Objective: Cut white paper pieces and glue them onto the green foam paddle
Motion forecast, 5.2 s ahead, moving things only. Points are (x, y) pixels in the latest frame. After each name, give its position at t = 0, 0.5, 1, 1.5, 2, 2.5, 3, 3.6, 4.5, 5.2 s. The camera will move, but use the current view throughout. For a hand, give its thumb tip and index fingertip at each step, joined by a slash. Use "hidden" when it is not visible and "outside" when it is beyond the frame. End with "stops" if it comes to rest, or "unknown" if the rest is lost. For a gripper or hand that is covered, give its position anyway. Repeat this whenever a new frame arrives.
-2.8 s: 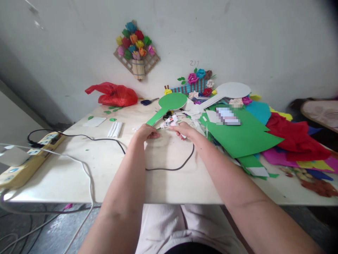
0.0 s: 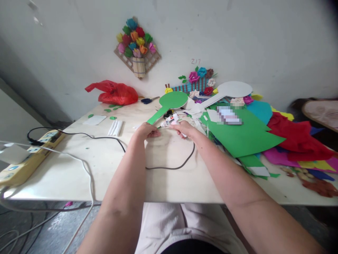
white hot glue gun: (176, 121) (184, 115) (189, 115) (188, 116) (189, 116) (191, 115) (191, 114) (182, 122) stops
thin green foam strip: (163, 127) (168, 124) (169, 124) (169, 124) (169, 124) (173, 120) (176, 108) (159, 106) (159, 102) (157, 107)
left hand: (158, 130)/(160, 129) (158, 130)/(159, 129) (158, 128)/(158, 128) (155, 127)/(155, 128) (159, 131)/(158, 128) (162, 120)/(162, 120) (167, 100)/(166, 100) (148, 108)/(148, 108) (144, 107)/(143, 107) (143, 109)/(142, 109)
right hand: (169, 126)/(176, 130) (178, 119)/(184, 124) (184, 119)/(190, 122) (185, 121)/(189, 123) (184, 121)/(190, 123) (187, 120)/(192, 122) (188, 118)/(192, 120) (180, 126)/(184, 123) unknown

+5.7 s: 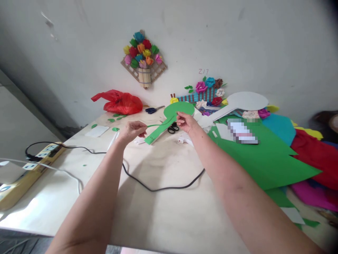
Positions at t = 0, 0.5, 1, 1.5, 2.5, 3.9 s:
left hand: (147, 128)/(147, 129) (142, 126)/(144, 126) (141, 127)/(143, 127) (141, 122)/(143, 122) (139, 126)/(141, 125) (153, 137)/(155, 137)
right hand: (177, 113)/(178, 113) (179, 115)/(180, 115) (176, 117)/(177, 118) (172, 126)/(170, 128) (173, 128)/(173, 126) (176, 118)/(176, 118)

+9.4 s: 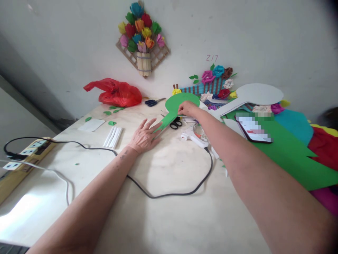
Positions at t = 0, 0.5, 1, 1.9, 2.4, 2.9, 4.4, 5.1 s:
right hand: (179, 114)/(179, 113) (179, 115)/(179, 114) (180, 115)/(179, 115) (180, 117)/(178, 116) (180, 115)/(177, 115) (175, 118)/(173, 118) (174, 121)/(171, 122) (169, 133)/(161, 125)

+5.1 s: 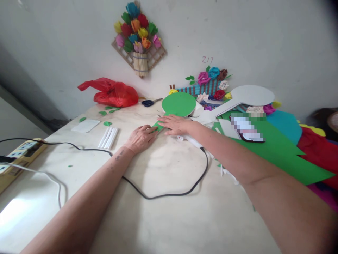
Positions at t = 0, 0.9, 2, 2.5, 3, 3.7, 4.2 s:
green foam paddle: (172, 111) (172, 111) (172, 113) (168, 100) (168, 109) (167, 112) (163, 114)
left hand: (156, 137)/(160, 133) (161, 139)/(164, 127) (161, 120)/(156, 117) (164, 117)/(161, 123) (168, 127)/(165, 133) (167, 130)/(165, 136) (179, 140)/(168, 132)
right hand: (166, 134)/(157, 126) (166, 133)/(159, 122) (173, 116)/(169, 112) (181, 112)/(178, 112) unknown

